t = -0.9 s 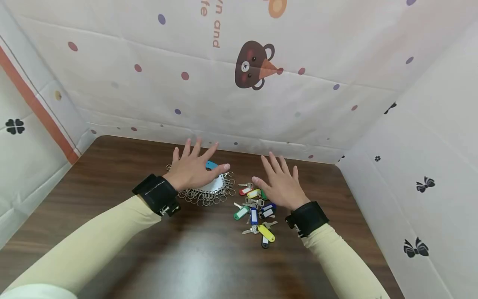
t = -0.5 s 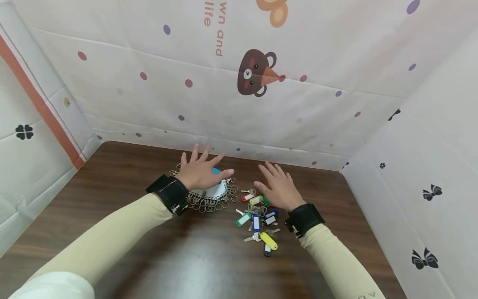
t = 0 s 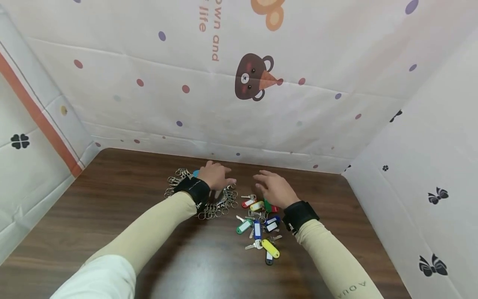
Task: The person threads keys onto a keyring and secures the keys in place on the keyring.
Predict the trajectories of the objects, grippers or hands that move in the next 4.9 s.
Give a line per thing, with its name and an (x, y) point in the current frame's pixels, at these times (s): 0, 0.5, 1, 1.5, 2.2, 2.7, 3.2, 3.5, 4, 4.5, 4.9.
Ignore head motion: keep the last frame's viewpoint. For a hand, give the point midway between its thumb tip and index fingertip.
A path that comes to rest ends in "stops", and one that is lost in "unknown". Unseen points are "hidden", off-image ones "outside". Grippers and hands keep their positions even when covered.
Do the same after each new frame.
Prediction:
key with red tag: (249, 203) (249, 203) (248, 203) (248, 193) (245, 190) (244, 192) (240, 191) (236, 192) stops
left hand: (234, 176) (232, 187) (233, 187) (235, 185) (233, 181) (232, 180) (231, 180) (232, 181) stops
right hand: (256, 183) (254, 194) (254, 202) (255, 198) (244, 181) (240, 184) (237, 183) stops

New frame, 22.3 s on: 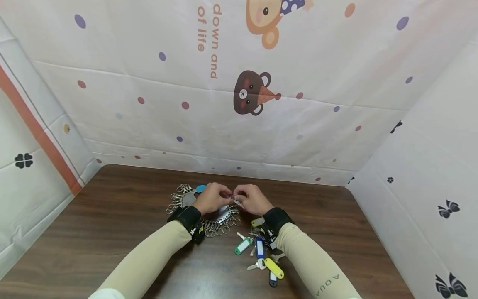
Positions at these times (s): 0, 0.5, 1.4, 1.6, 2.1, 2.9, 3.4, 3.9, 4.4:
key with red tag: (238, 201) (243, 195) (244, 195) (246, 195) (246, 198) (246, 198) (246, 198) (246, 198) hidden
key with yellow tag: (258, 222) (258, 222) (258, 222) (258, 222) (258, 222) (258, 215) (258, 214) (248, 215) (242, 214)
left hand: (234, 200) (231, 195) (229, 197) (235, 201) (240, 213) (243, 215) (234, 205) stops
right hand: (236, 200) (242, 193) (253, 191) (253, 195) (261, 216) (259, 213) (257, 205) (242, 207) (235, 206)

